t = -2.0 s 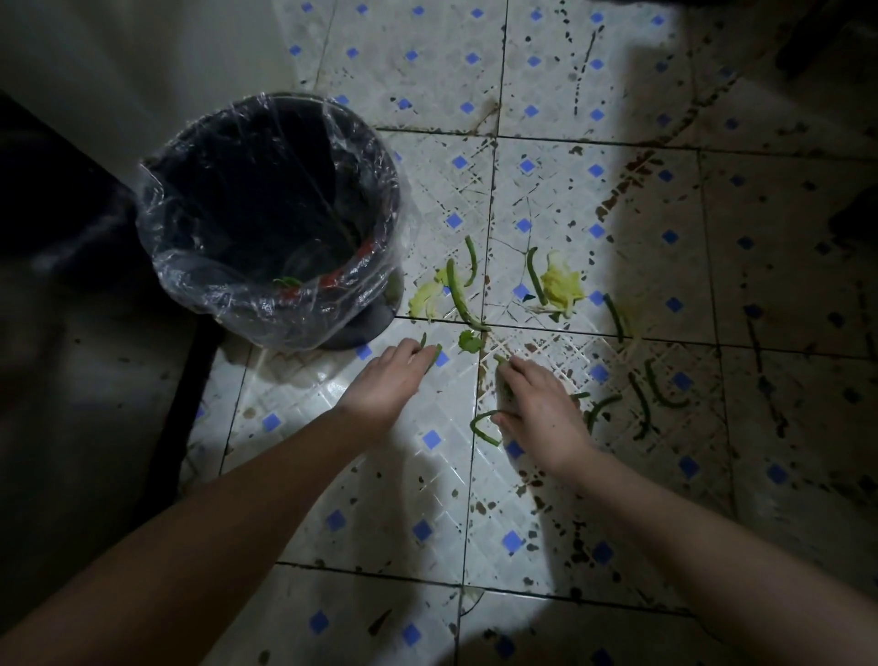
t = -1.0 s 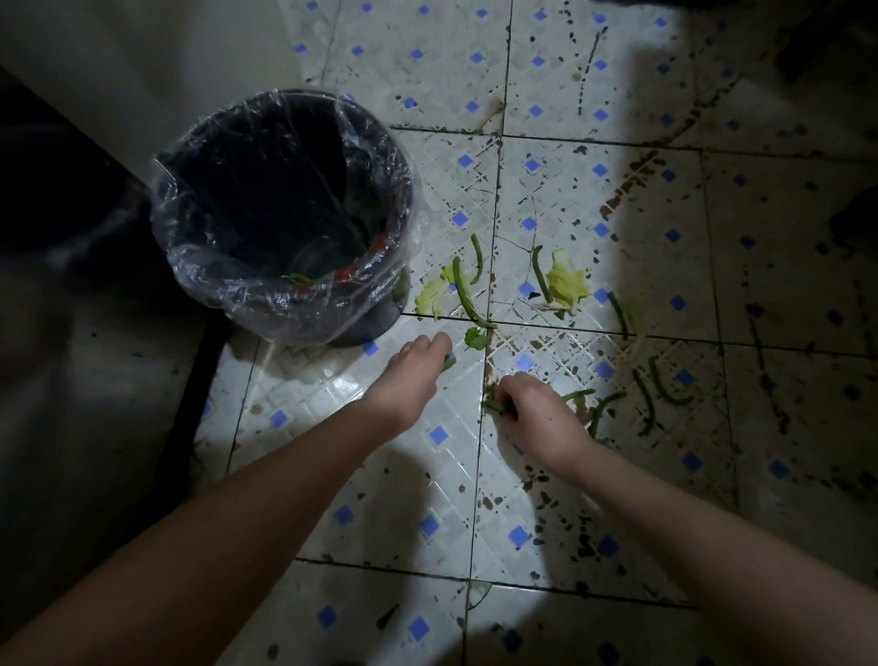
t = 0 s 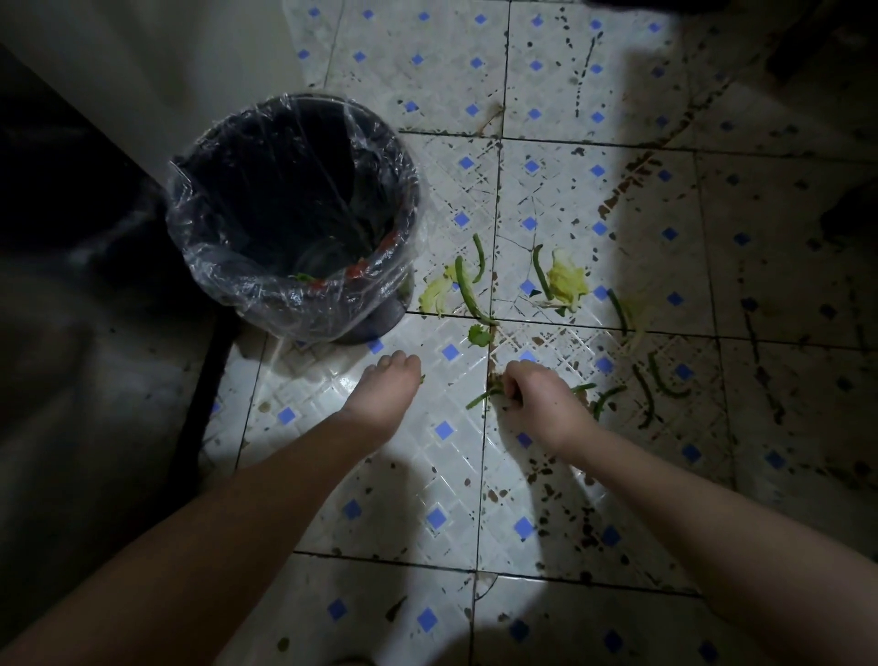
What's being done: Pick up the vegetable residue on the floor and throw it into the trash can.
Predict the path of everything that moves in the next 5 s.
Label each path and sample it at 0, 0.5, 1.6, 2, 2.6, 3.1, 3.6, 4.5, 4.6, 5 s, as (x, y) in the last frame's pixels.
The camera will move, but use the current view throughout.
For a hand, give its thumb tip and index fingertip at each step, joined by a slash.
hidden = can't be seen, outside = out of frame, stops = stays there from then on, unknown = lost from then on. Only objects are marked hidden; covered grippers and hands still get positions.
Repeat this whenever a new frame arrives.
bent green bean: (483, 397) (493, 384) (506, 269) (411, 211) (282, 230) hidden hidden hidden hidden hidden
left hand: (394, 376)/(410, 367) (394, 371)/(406, 358) (354, 266)/(371, 241) (231, 243)/(261, 176) (208, 288)/(209, 233) (294, 278)/(293, 220) (452, 311)/(469, 269) (421, 331)/(460, 283) (424, 320)/(464, 274) (429, 315)/(486, 255)
right hand: (531, 406)/(516, 400) (553, 391)/(529, 391) (567, 262)/(538, 261) (467, 196)/(440, 194) (317, 216)/(295, 221) (408, 240)/(395, 203) (600, 359)/(595, 300) (569, 325)/(561, 291) (567, 323)/(556, 288) (549, 314)/(542, 296)

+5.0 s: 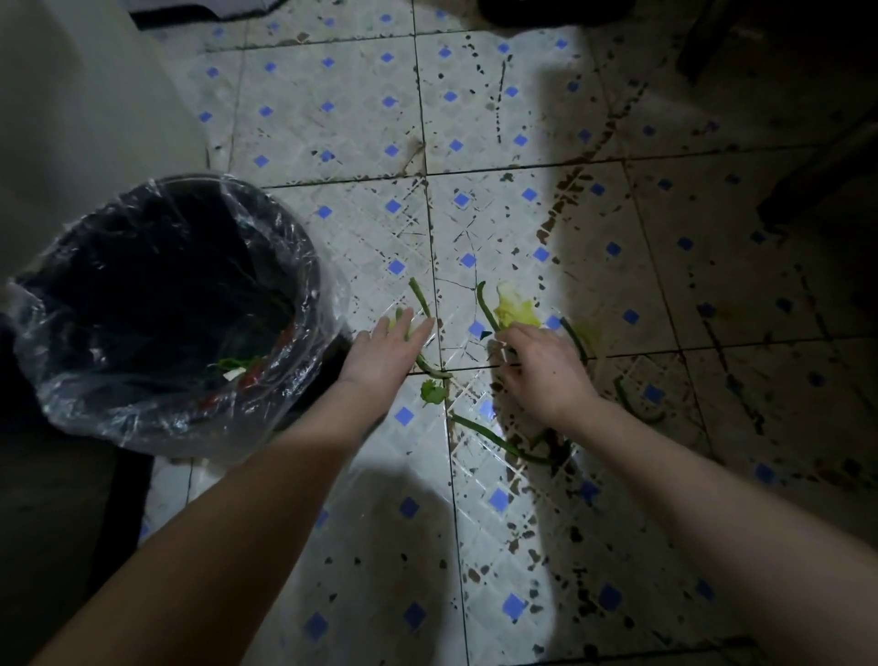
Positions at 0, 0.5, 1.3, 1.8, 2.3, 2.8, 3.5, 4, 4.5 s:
long light green bean: (427, 367) (436, 357) (450, 353) (443, 346) (448, 338) (458, 363) (436, 402) (429, 415) (437, 410)
short curved green bean: (420, 297) (407, 302) (406, 301) (399, 301) (427, 309) (440, 350) (426, 383) (419, 391) (422, 370)
small yellow-green lettuce piece: hidden hidden (425, 360) (418, 357) (422, 350) (427, 376) (421, 401) (419, 403) (418, 376)
dark curved green bean: (484, 305) (484, 305) (484, 305) (474, 313) (494, 350) (508, 364) (484, 434) (481, 451) (511, 410)
large yellow-green lettuce piece: (516, 309) (516, 309) (508, 297) (487, 308) (505, 335) (516, 349) hidden hidden hidden
long dark green bean: (494, 438) (494, 438) (494, 438) (494, 438) (494, 438) (494, 438) (481, 430) (477, 441) (516, 411)
left hand: (375, 377)/(426, 303) (387, 347)/(409, 324) (402, 344)/(424, 333) (392, 340)/(412, 335) (403, 332)/(410, 333) (412, 364)/(423, 362) (404, 407)/(413, 406) (388, 421)/(400, 410) (381, 405)/(400, 406)
right hand: (501, 358)/(492, 338) (507, 353)/(493, 336) (493, 351)/(493, 298) (493, 335)/(481, 326) (526, 345)/(511, 346) (542, 363)/(524, 356) (518, 440)/(502, 432) (514, 456)/(496, 453) (562, 431)/(537, 421)

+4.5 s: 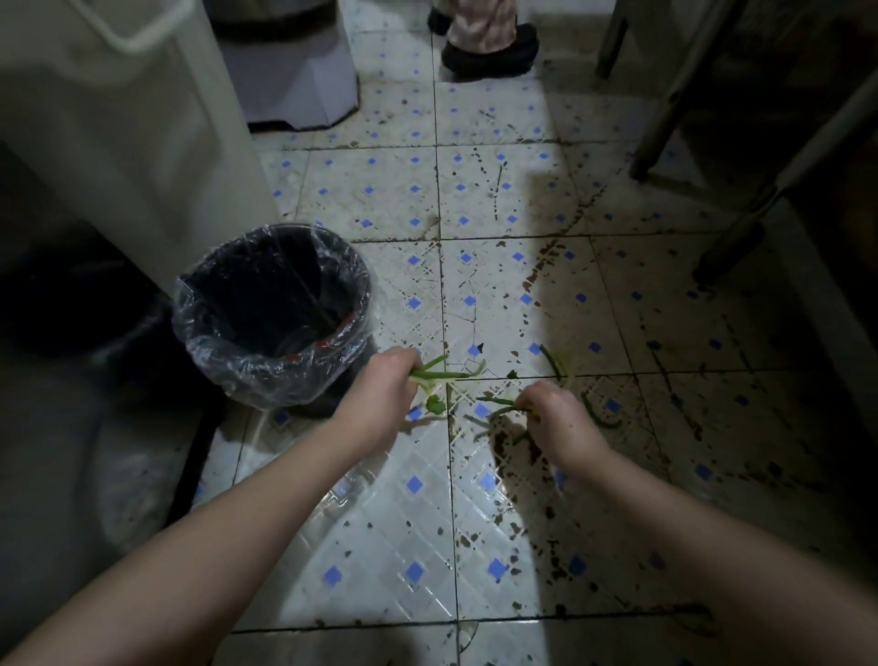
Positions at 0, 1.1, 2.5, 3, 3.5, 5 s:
long light green bean: (443, 375) (276, 301) hidden hidden hidden hidden
short curved green bean: (432, 363) (255, 286) hidden hidden hidden hidden
small yellow-green lettuce piece: (427, 386) (250, 315) hidden hidden hidden hidden
dark curved green bean: (499, 412) (380, 309) (288, 293) hidden hidden hidden
large yellow-green lettuce piece: hidden hidden (304, 272) (299, 330) hidden hidden
long dark green bean: (501, 402) (387, 300) (297, 288) hidden hidden hidden
arched green bean: (552, 436) (552, 436) (552, 436) (552, 436) (552, 436) (532, 448)
left hand: (403, 380)/(416, 381) (218, 302)/(231, 302) (215, 322)/(227, 300) (219, 329)/(205, 303) (285, 302)/(276, 278) (410, 428)/(436, 404)
right hand: (534, 414)/(516, 408) (421, 298)/(397, 297) (330, 280)/(307, 278) (293, 297)/(282, 286) (377, 302)/(368, 280) (544, 447)/(517, 428)

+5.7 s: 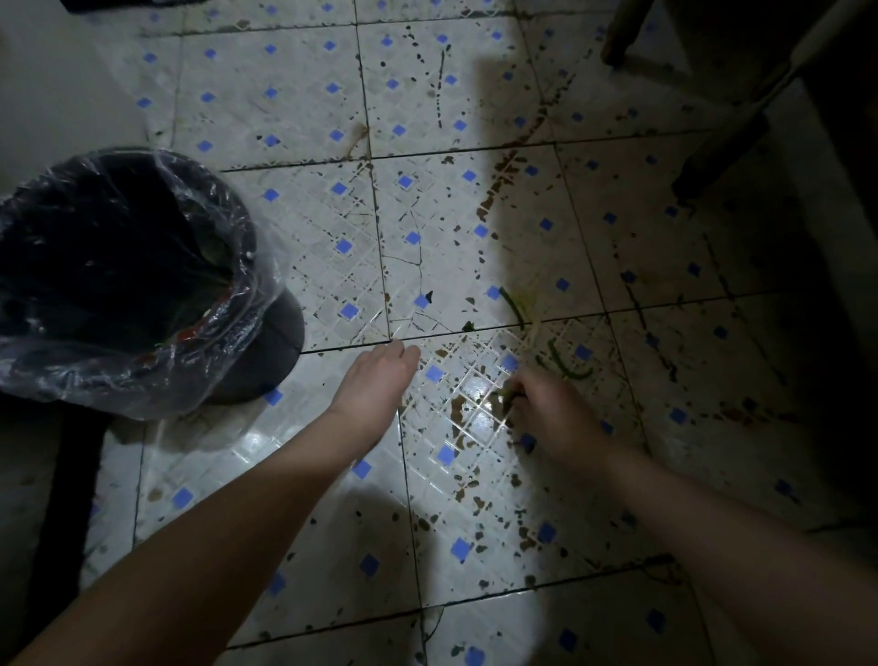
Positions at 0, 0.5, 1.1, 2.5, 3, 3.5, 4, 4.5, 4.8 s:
small round green leaf: (431, 344) (470, 326) (481, 333) hidden hidden hidden hidden hidden hidden
thin pale cabbage leaf: (528, 306) (528, 306) (528, 306) (523, 317) (514, 325) (455, 349) (408, 369) (419, 379) (422, 378)
arched green bean: (510, 391) (546, 374) (551, 369) (570, 387) (563, 389) (564, 374) (555, 382) (544, 396) (533, 398)
left hand: (384, 379)/(411, 358) (425, 360)/(449, 348) (453, 332)/(476, 319) (511, 315)/(514, 306) (468, 320)/(494, 297) (416, 346)/(439, 329) (383, 356)/(401, 337) (385, 396)/(405, 362) (387, 399)/(407, 367)
right hand: (514, 391)/(507, 400) (541, 382)/(553, 343) (558, 392)/(549, 376) (580, 407)/(573, 372) (576, 399)/(567, 371) (577, 384)/(567, 370) (554, 392)/(550, 383) (536, 424)/(550, 393) (544, 407)/(549, 401)

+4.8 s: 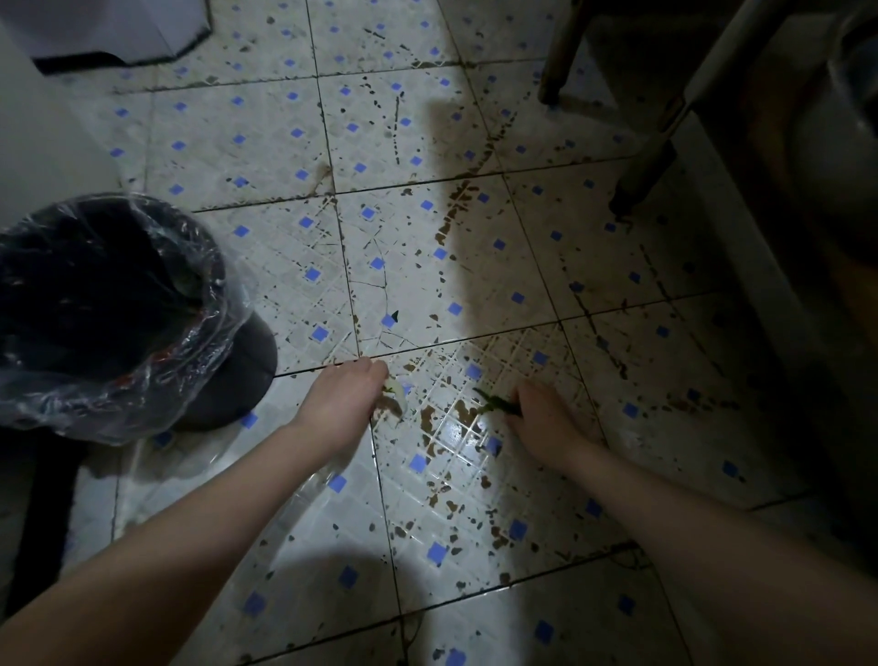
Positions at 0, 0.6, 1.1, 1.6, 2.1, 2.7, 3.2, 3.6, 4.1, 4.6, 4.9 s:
short dark green bean: hidden hidden hidden hidden hidden hidden hidden (372, 320) (294, 276) (117, 288) hidden
thin pale cabbage leaf: (392, 391) (382, 394) (365, 369) (376, 349) (402, 340) (402, 341) (388, 338) (380, 331) (322, 278) (187, 273) (141, 330)
arched green bean: (495, 402) (482, 405) (461, 370) (458, 357) (466, 348) (483, 355) (482, 348) (466, 333) (439, 312) (365, 310) (318, 298)
left hand: (360, 414)/(377, 382) (354, 409)/(369, 378) (333, 393)/(351, 356) (334, 381)/(364, 337) (379, 327)/(397, 310) (379, 328)/(393, 310) (355, 333)/(371, 316) (358, 336)/(359, 304) (253, 273)/(278, 246) (79, 284)/(96, 263) (47, 348)/(62, 297)
right hand: (508, 411)/(512, 405) (506, 408)/(499, 397) (486, 372)/(479, 361) (496, 367)/(476, 358) (482, 362)/(481, 352) (500, 362)/(494, 357) (506, 355)/(497, 346) (495, 339)/(482, 334) (469, 316)/(458, 306) (383, 302)/(388, 305) (337, 291)/(345, 294)

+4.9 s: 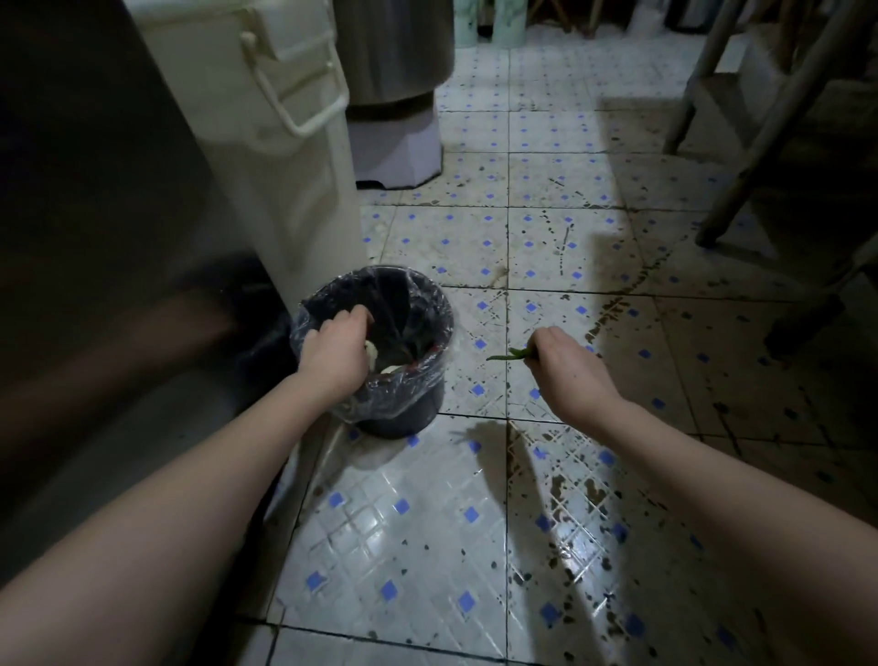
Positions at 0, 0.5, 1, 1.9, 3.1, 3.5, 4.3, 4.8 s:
thin pale cabbage leaf: (370, 353) (394, 370) stops
arched green bean: (513, 354) (486, 325) (390, 322) hidden hidden hidden hidden hidden
left hand: (353, 345)/(366, 319) (351, 340)/(347, 318) (326, 366)/(325, 348) (439, 342)/(442, 319) (491, 417)/(498, 404) (485, 415)/(494, 402) stops
right hand: (528, 352)/(532, 356) (498, 326)/(505, 327) (411, 319)/(413, 315) (550, 335)/(548, 317) (572, 404)/(564, 400) (549, 395)/(543, 396) (541, 404)/(540, 410) (538, 442)/(544, 446)

